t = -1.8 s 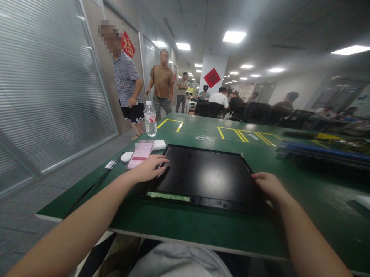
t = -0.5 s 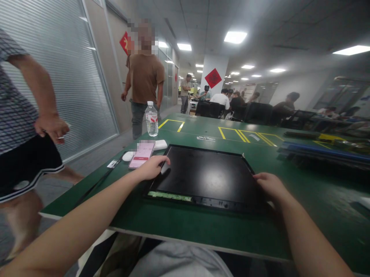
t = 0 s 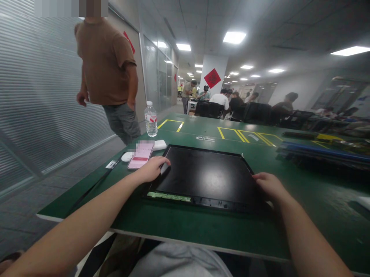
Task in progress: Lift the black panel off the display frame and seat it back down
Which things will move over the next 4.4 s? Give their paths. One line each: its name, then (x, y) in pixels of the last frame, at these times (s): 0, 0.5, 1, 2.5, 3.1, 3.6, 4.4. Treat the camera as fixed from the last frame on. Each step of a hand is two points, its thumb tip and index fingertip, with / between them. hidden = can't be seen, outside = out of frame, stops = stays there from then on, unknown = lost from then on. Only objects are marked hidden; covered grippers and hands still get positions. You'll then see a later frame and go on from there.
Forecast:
black flat panel: (205, 175) (205, 175) (205, 175) (204, 171) (205, 171) (204, 173) (207, 164)
left hand: (158, 169)/(170, 166) (158, 168)/(170, 165) (158, 168)/(168, 161) (164, 160)/(161, 152) (165, 164)/(168, 156) (168, 167)/(169, 161) (168, 158)/(169, 146)
right hand: (256, 183)/(250, 179) (257, 184)/(250, 178) (256, 183)/(251, 178) (258, 182)/(253, 179) (258, 182)/(252, 179) (258, 183)/(252, 179) (256, 170)/(254, 172)

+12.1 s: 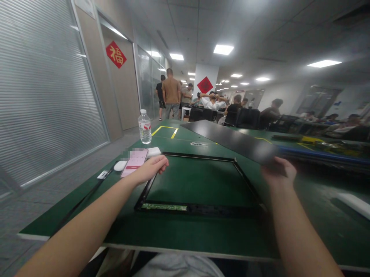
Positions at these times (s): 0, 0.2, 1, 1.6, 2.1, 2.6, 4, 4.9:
black flat panel: hidden (229, 148) (195, 161) (191, 165) (195, 168) (196, 170) (198, 173) (198, 173)

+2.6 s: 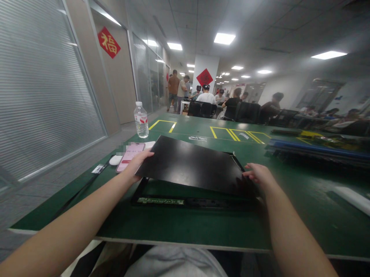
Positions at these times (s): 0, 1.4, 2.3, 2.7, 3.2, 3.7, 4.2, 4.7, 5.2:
black flat panel: (193, 164) (195, 167) (195, 167) (195, 167) (195, 166) (195, 168) (195, 169) (197, 173) (197, 173)
left hand: (156, 155)/(159, 148) (158, 160)/(162, 154) (158, 160)/(161, 153) (159, 159)/(163, 151) (158, 158)/(162, 150) (159, 161)/(163, 152) (162, 162)/(162, 158) (161, 167)/(161, 165) (160, 170)/(157, 169)

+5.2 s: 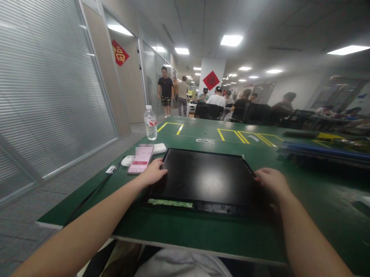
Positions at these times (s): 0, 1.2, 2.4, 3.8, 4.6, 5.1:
left hand: (169, 172)/(166, 170) (167, 171)/(166, 169) (161, 195)/(177, 173) (169, 172)/(172, 167) (161, 171)/(168, 169) (160, 169)/(166, 167)
right hand: (257, 173)/(255, 175) (258, 173)/(256, 175) (244, 177)/(239, 168) (254, 172)/(251, 170) (253, 183)/(250, 179) (254, 184)/(251, 178)

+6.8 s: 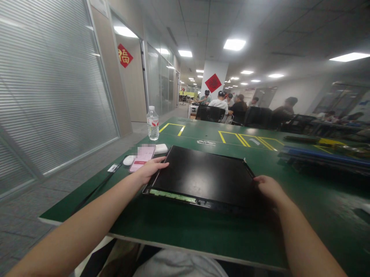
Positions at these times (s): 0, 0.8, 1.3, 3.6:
black flat panel: (206, 175) (205, 172) (204, 170) (277, 167)
left hand: (171, 165)/(170, 157) (172, 164)/(172, 156) (173, 161)/(174, 149) (174, 177)/(176, 171)
right hand: (257, 186)/(251, 181) (258, 187)/(252, 181) (255, 182)/(253, 180) (302, 178)/(310, 177)

